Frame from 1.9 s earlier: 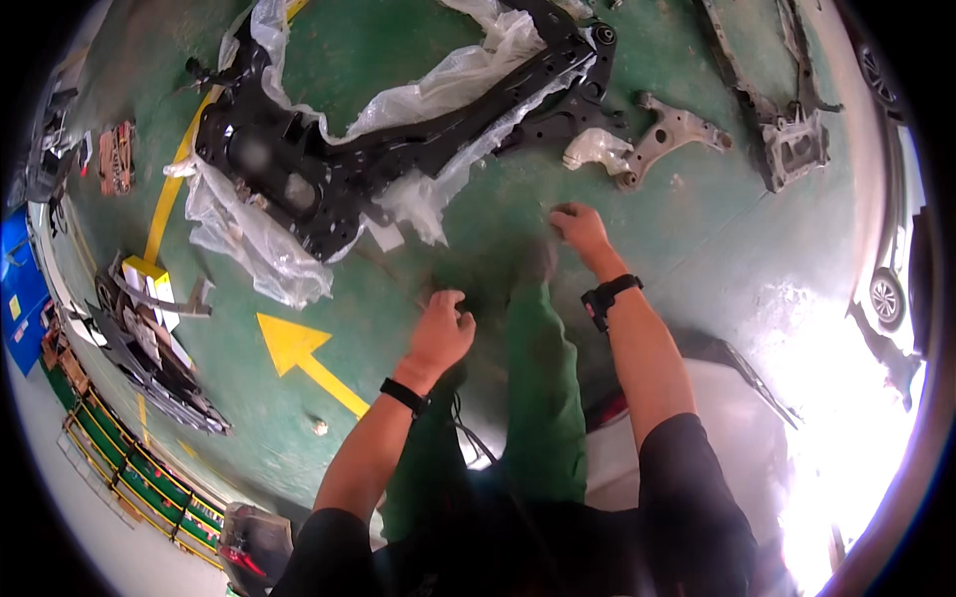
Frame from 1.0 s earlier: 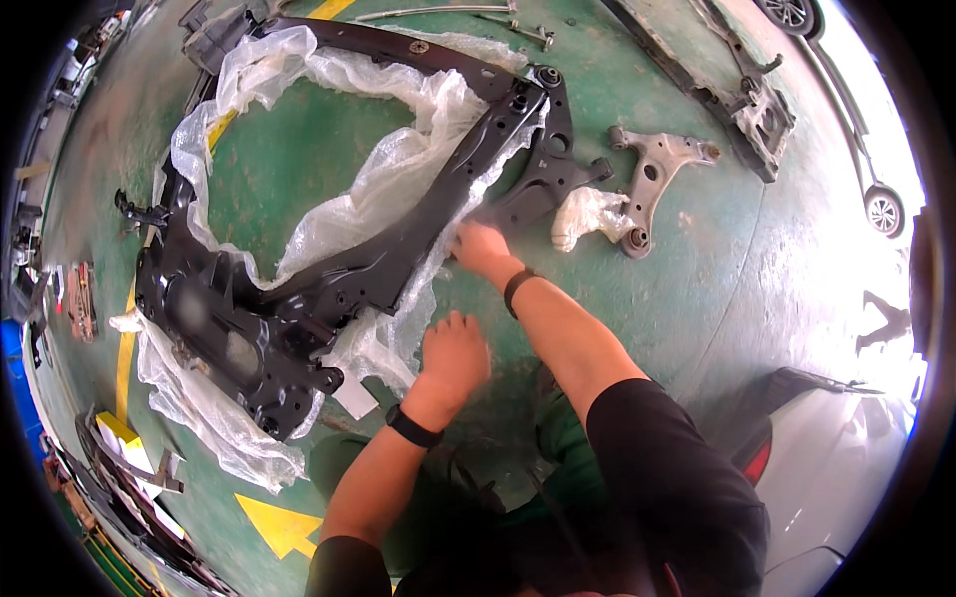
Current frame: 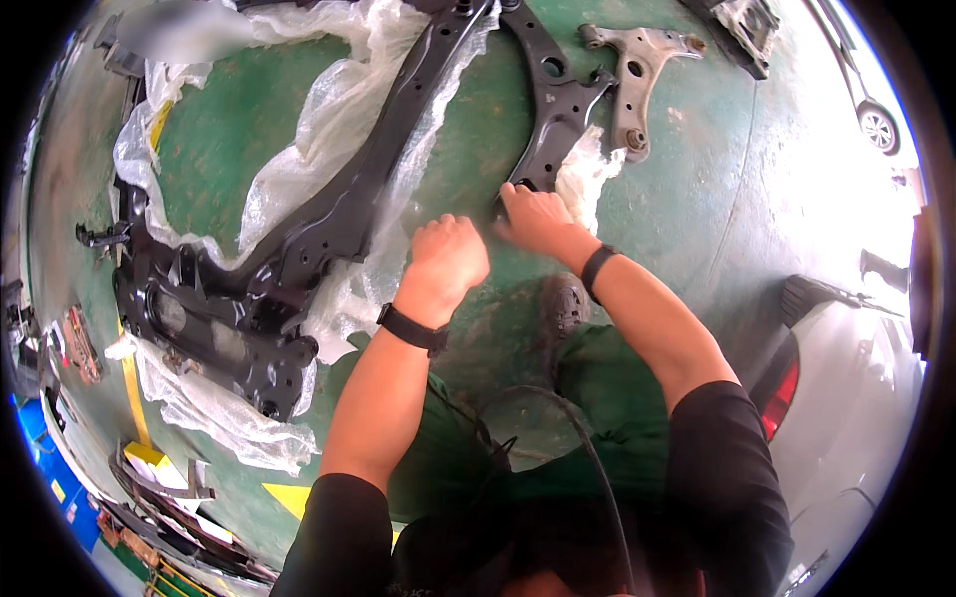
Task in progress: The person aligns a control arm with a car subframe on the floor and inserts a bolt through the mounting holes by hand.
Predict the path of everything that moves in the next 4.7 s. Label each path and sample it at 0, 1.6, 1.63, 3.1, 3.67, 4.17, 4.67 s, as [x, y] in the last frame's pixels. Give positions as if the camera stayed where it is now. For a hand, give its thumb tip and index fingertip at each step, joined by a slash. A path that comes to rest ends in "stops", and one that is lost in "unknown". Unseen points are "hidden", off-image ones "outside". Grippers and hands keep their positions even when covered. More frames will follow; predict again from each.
black control arm: [560, 101] [551, 76] [551, 77] [566, 119] [541, 166] [559, 146] [571, 161]
left hand: [476, 249]/[456, 235] [506, 137]/[528, 143] [506, 135]/[528, 142] [531, 187]/[525, 171] [523, 251]/[516, 226] [525, 252]/[514, 236] [549, 267]/[540, 270]
right hand: [499, 222]/[513, 202] [504, 175]/[520, 151] [503, 174]/[519, 150] [583, 121]/[560, 129] [574, 152]/[557, 163] [590, 127]/[574, 132] [587, 127]/[582, 125]

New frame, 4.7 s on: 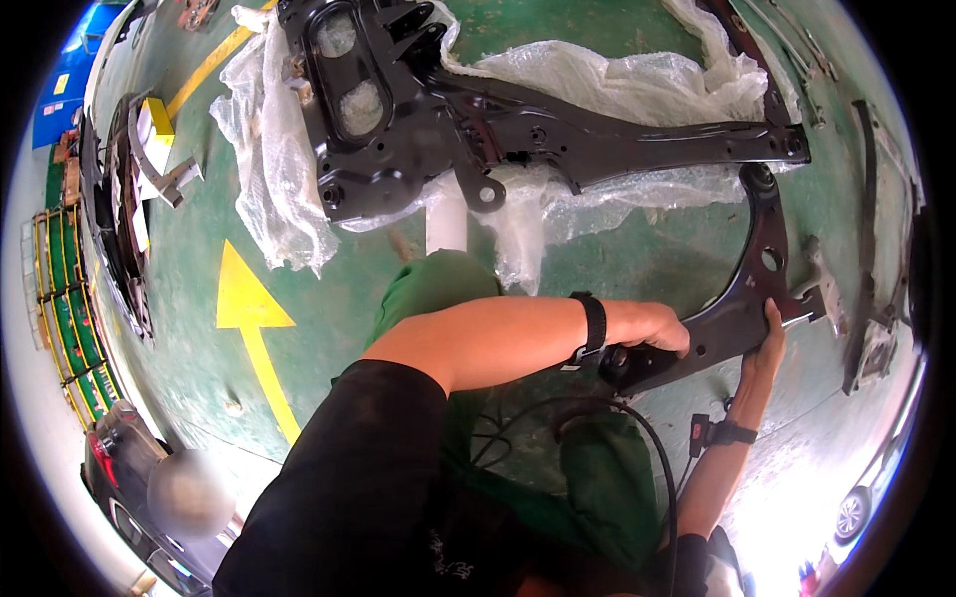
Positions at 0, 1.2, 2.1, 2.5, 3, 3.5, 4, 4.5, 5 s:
black control arm: [747, 306] [756, 238] [616, 268] [581, 257] [547, 263] [532, 254] [541, 249] [553, 247] [549, 236]
left hand: [685, 353]/[663, 346] [747, 285]/[755, 246] [621, 304]/[619, 289] [572, 284]/[565, 277] [531, 277]/[531, 272] [512, 265]/[512, 264] [527, 268]/[524, 264] [541, 266]/[538, 259] [540, 256]/[537, 254]
right hand: [771, 298]/[764, 293] [796, 290]/[799, 240] [657, 261]/[645, 236] [607, 244]/[600, 236] [563, 243]/[562, 250] [539, 237]/[541, 243] [551, 235]/[551, 249] [565, 231]/[565, 249] [561, 224]/[562, 241]

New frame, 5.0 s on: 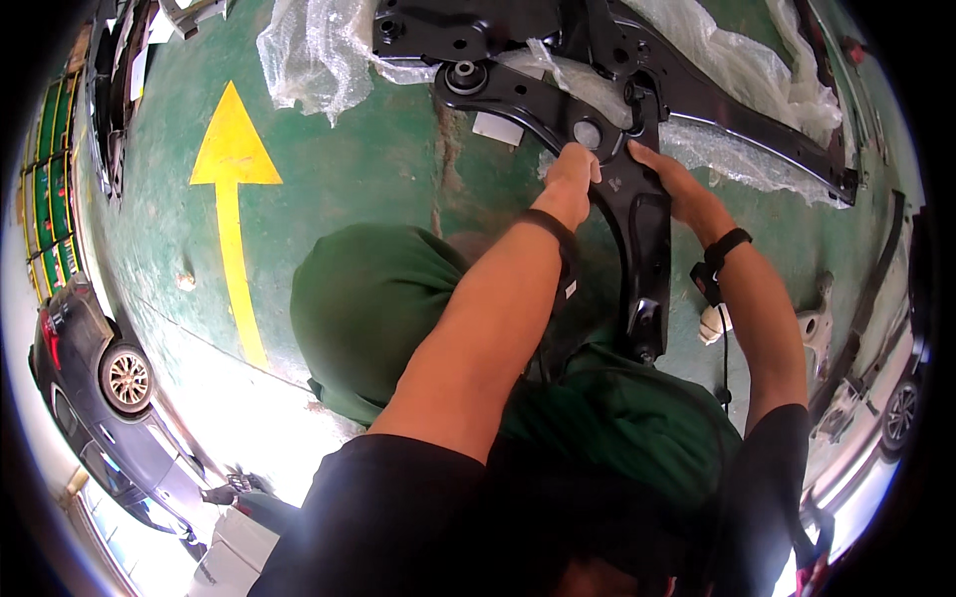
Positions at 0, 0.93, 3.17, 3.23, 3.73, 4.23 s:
left hand: [594, 169]/[587, 168] [586, 154]/[583, 155] [558, 171]/[554, 167] [561, 167]/[552, 158] [531, 145]/[523, 128] [567, 162]/[553, 158]
right hand: [631, 142]/[618, 164] [623, 136]/[610, 153] [626, 119]/[613, 148] [625, 121]/[612, 144] [598, 122]/[596, 140] [625, 132]/[623, 157]

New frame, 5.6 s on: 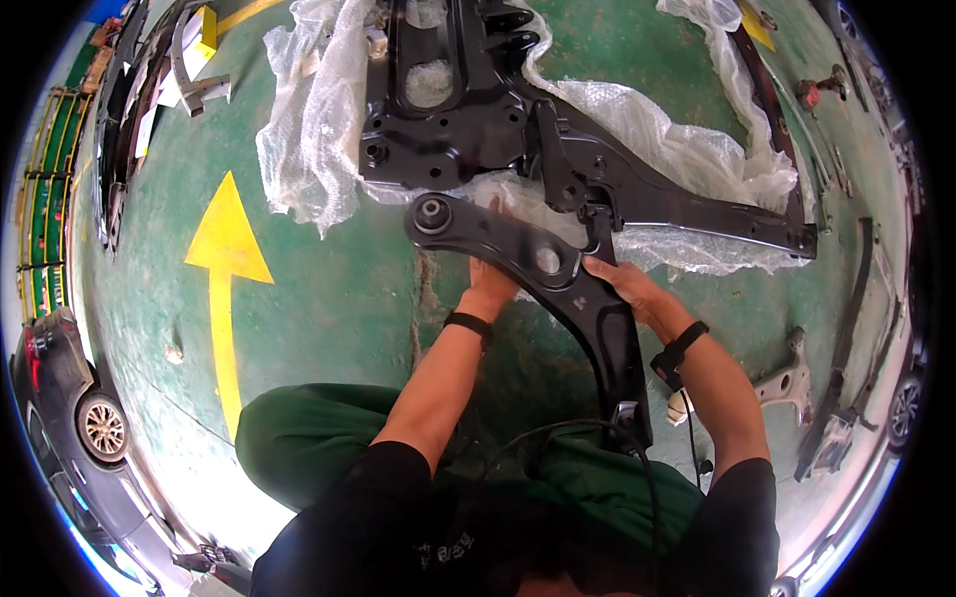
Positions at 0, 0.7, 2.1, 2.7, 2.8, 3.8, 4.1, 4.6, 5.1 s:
left hand: [533, 252]/[522, 217] [525, 226]/[512, 211] [524, 232]/[532, 224] [461, 212]/[467, 202] [470, 210]/[474, 202] [478, 213]/[474, 206] [454, 200]/[471, 210] [406, 201]/[448, 186] [421, 208]/[449, 203]

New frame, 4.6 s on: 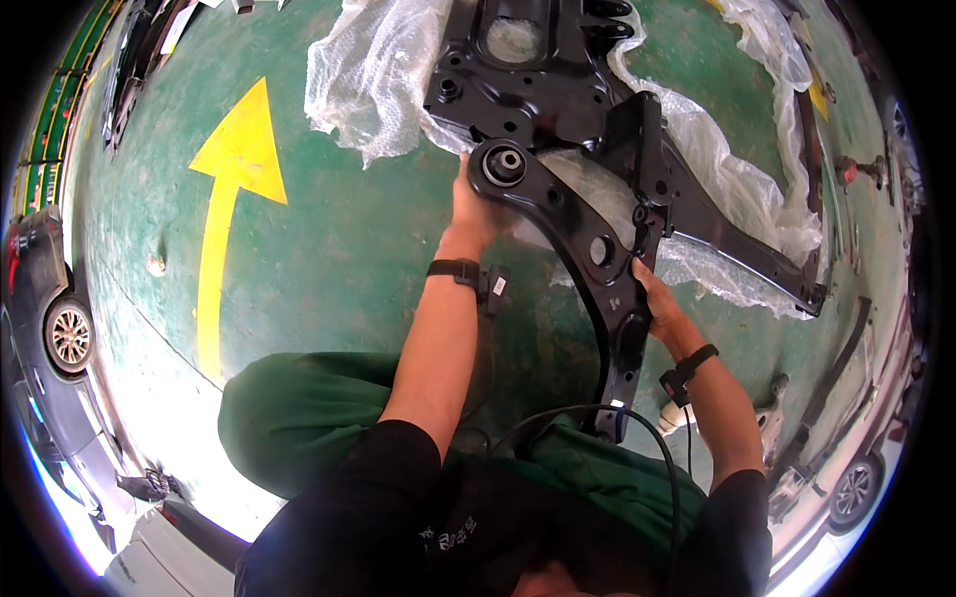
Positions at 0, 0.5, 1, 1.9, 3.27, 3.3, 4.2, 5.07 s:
black control arm: [608, 272] [610, 274] [598, 275] [604, 243] [599, 243] [599, 244] [615, 242] [609, 240]
left hand: [468, 148]/[515, 146] [478, 160]/[505, 163] [448, 167]/[495, 159] [486, 147]/[519, 151] [524, 163]/[522, 161] [523, 162]/[521, 160] [537, 166]/[534, 166] [524, 158]/[520, 159]
right hand: [637, 258]/[613, 269] [635, 257]/[611, 271] [624, 263]/[608, 268] [632, 234]/[618, 246] [621, 225]/[613, 247] [620, 225]/[613, 248] [638, 218]/[626, 230] [637, 259]/[634, 271]

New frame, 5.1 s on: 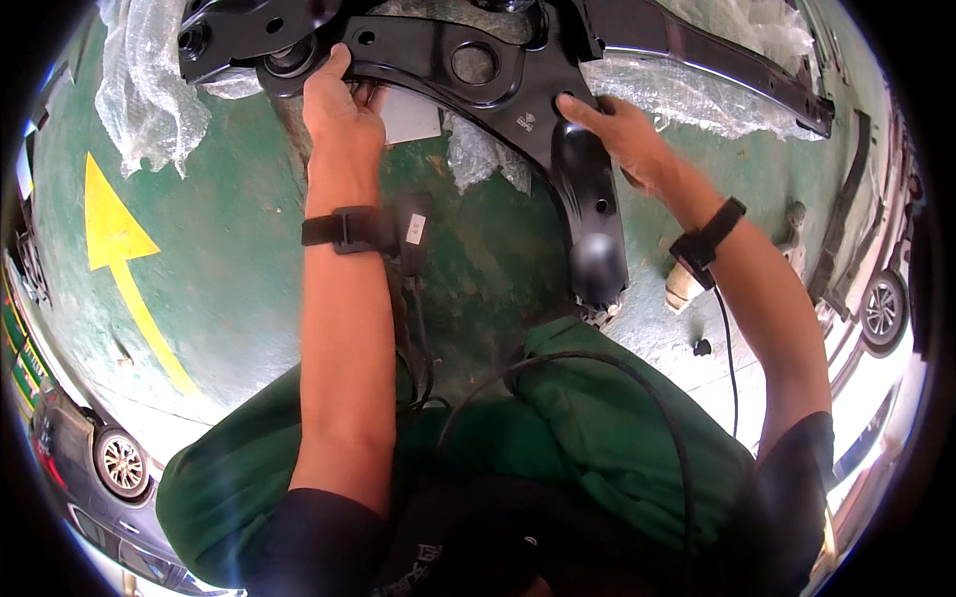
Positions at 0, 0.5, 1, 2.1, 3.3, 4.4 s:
black control arm: [511, 90] [513, 68] [507, 73] [513, 68] [531, 53] [533, 59]
left hand: [339, 44]/[342, 47] [340, 37]/[346, 32] [349, 34]/[353, 31] [353, 32]/[360, 26] [315, 77]/[274, 67] [325, 72]/[277, 61]
right hand: [563, 103]/[569, 117] [577, 111]/[591, 149] [572, 118]/[592, 147] [582, 111]/[591, 142] [594, 95]/[591, 117] [593, 99]/[588, 117]

